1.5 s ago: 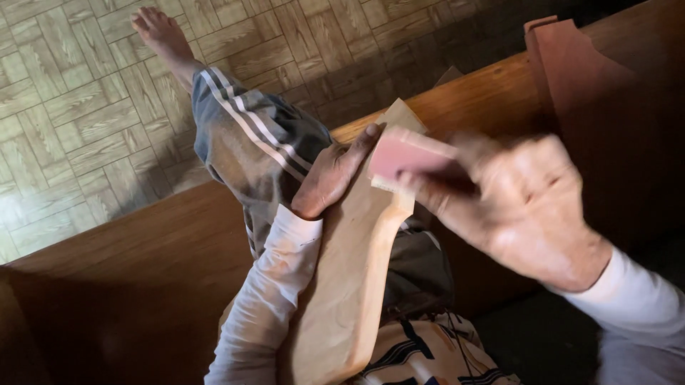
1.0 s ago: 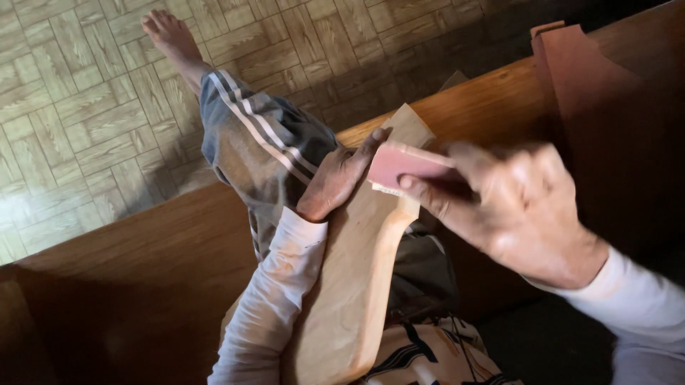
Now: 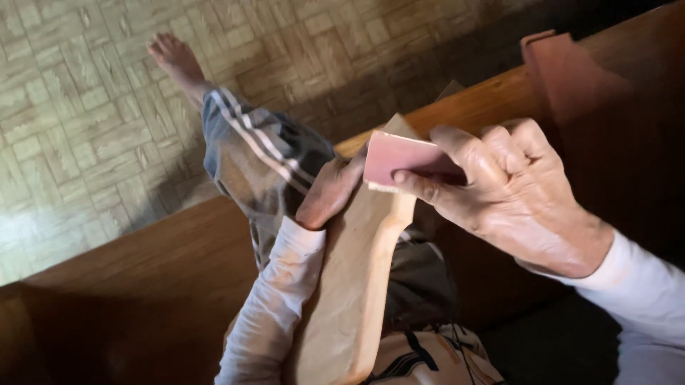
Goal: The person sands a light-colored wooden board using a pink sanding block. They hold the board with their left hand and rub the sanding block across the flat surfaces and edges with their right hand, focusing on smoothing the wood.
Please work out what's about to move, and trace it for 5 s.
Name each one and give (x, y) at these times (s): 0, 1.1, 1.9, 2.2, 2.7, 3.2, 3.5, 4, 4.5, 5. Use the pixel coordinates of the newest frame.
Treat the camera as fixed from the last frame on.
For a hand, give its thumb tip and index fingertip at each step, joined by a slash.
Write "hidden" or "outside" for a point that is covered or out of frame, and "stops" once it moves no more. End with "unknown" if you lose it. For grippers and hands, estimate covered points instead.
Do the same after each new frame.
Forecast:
light wooden board: (349, 269) (349, 262) (351, 268) (351, 263) (355, 259) (357, 258) (360, 252) (357, 259) (340, 266) (343, 261)
pink folded sandpaper: (405, 161) (389, 155) (399, 186) (406, 161) (585, 66) (525, 83) (522, 87) (508, 91) (506, 64) (489, 61)
left hand: (371, 139)/(383, 148) (366, 150)/(376, 165) (370, 145)/(382, 148) (369, 138)/(367, 182) (374, 139)/(383, 180) (379, 155)/(378, 133) (412, 205)/(386, 121) (357, 147)/(347, 112) (422, 242)/(434, 177) (421, 216)/(423, 145)
right hand: (413, 175)/(390, 164) (392, 166)/(457, 172) (404, 189)/(379, 167) (399, 182)/(444, 146) (527, 133)/(550, 105) (483, 150)/(505, 120) (483, 151)/(502, 122) (474, 155)/(491, 127) (504, 96)/(478, 62) (500, 86)/(454, 60)

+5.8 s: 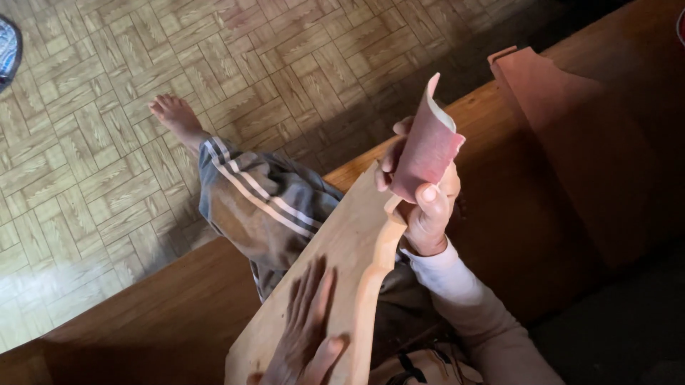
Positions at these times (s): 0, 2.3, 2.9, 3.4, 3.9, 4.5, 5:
light wooden board: (330, 287) (275, 237) (293, 238) (301, 238) (305, 226) (294, 232) (299, 226)
pink folded sandpaper: (427, 148) (447, 48) (447, 103) (415, 100) (420, 86) (389, 84) (402, 68)
left hand: (342, 336)/(332, 269) (200, 335)/(141, 297) (253, 345)/(235, 322) (276, 332)/(236, 306) (279, 321)/(238, 302) (279, 311)/(241, 300) (279, 315)/(247, 292)
right hand: (424, 188)/(409, 130) (427, 62)/(445, 38) (427, 140)/(435, 119) (401, 133)/(404, 115) (399, 126)/(403, 109) (369, 132)/(372, 97) (390, 119)/(387, 89)

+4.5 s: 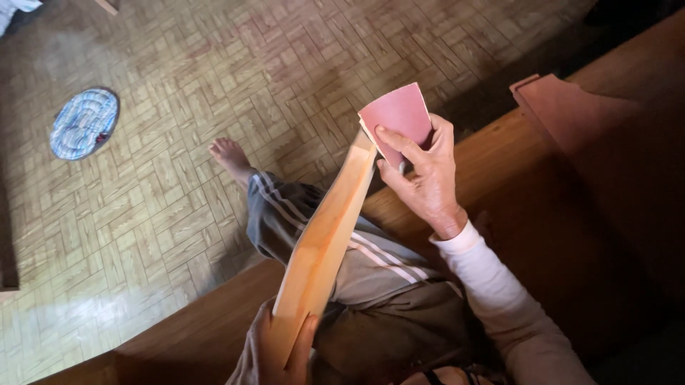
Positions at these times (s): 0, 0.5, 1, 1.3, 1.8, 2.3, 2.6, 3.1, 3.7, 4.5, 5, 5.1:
light wooden board: (321, 246) (326, 242) (324, 247) (322, 243) (320, 248) (314, 244) (310, 242) (308, 249) (326, 250) stops
pink folded sandpaper: (397, 121) (405, 108) (398, 128) (395, 131) (390, 136) (378, 138) (375, 133) (369, 146) (394, 136) (385, 142) (389, 134) (379, 145)
left hand: (309, 314)/(278, 302) (309, 319)/(283, 297) (309, 309)/(275, 282) (312, 298)/(275, 273) (306, 299)/(275, 273) (294, 307)/(256, 264) (287, 306)/(254, 271) (290, 313)/(250, 295) (312, 317)/(296, 293) (317, 316)/(298, 296) stops
right hand: (384, 160)/(383, 132) (399, 149)/(395, 125) (400, 161)/(390, 143) (394, 163)/(386, 143) (390, 168)/(380, 148) (377, 169)/(369, 150) (374, 161)/(390, 135) (366, 176)/(378, 146) (388, 173)/(380, 155) (389, 174)/(380, 157) (396, 168)/(382, 155) (394, 174)/(376, 162)

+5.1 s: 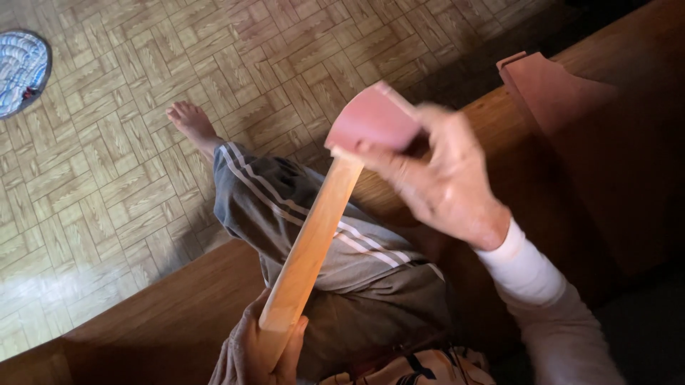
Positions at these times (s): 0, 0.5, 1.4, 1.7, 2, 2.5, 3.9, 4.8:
light wooden board: (312, 241) (305, 228) (288, 232) (286, 230) (288, 231) (284, 235) (308, 258) (318, 259)
pink folded sandpaper: (372, 122) (426, 73) (364, 116) (382, 103) (371, 117) (363, 130) (462, 89) (488, 111)
left hand: (297, 319)/(279, 292) (285, 316)/(259, 292) (261, 299)/(212, 286) (264, 300)/(212, 285) (264, 299)/(214, 287) (261, 304)/(209, 289) (265, 340)/(236, 321) (281, 346)/(245, 323)
right hand: (388, 156)/(370, 142) (406, 130)/(404, 104) (360, 150)/(352, 136) (369, 151)/(368, 128) (364, 159)/(360, 143) (360, 171)/(355, 154) (435, 146)/(445, 112) (455, 169)/(468, 128)

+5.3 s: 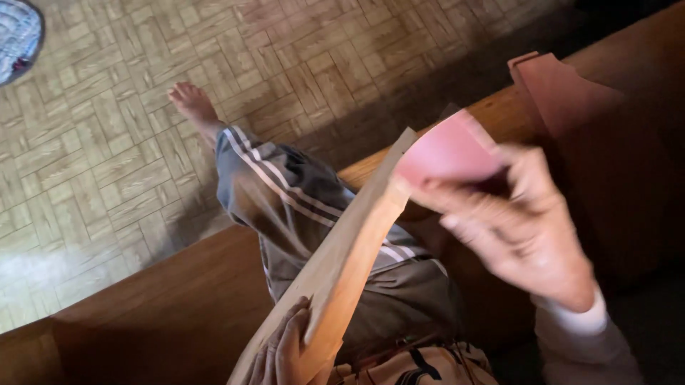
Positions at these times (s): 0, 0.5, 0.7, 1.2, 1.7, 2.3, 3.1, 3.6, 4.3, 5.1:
light wooden board: (333, 259) (334, 270) (330, 273) (335, 267) (338, 253) (329, 236) (320, 236) (315, 237) (324, 244) (419, 225)
pink folded sandpaper: (449, 153) (420, 162) (428, 157) (446, 165) (418, 173) (424, 144) (413, 148) (473, 145) (452, 71) (462, 58)
right hand: (449, 218)/(440, 185) (431, 208)/(414, 187) (430, 209)/(414, 186) (446, 214)/(437, 189) (415, 185)/(420, 164) (409, 175)/(405, 160) (398, 178)/(396, 166) (450, 192)/(452, 169) (440, 112)/(434, 81) (479, 67)/(436, 68)

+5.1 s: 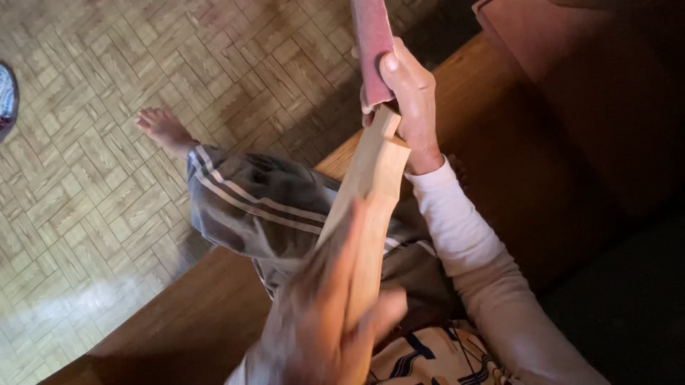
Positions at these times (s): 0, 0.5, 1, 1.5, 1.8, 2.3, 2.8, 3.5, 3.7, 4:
light wooden board: (359, 241) (369, 254) (366, 241) (340, 246) (327, 248) (313, 252) (307, 264) (303, 262) stops
pink folded sandpaper: (372, 48) (395, 51) (401, 45) (389, 24) (373, 120) (336, 144) (317, 142) (317, 134) (346, 115) (311, 163)
left hand: (396, 287)/(350, 204) (419, 175)/(380, 114) (409, 130)/(389, 109) (338, 97)/(361, 126) (319, 92)/(341, 120) (300, 103)/(335, 136) (281, 117)/(312, 145) (271, 122)/(307, 139) stops
right hand: (387, 57)/(354, 62) (408, 62)/(382, 63) (413, 51)/(391, 30) (368, 94)/(383, 35) (362, 187)/(370, 114) (352, 196)/(331, 164) (333, 191)/(310, 172) (333, 181)/(312, 155) (352, 175)/(337, 135) (323, 212)/(307, 185)

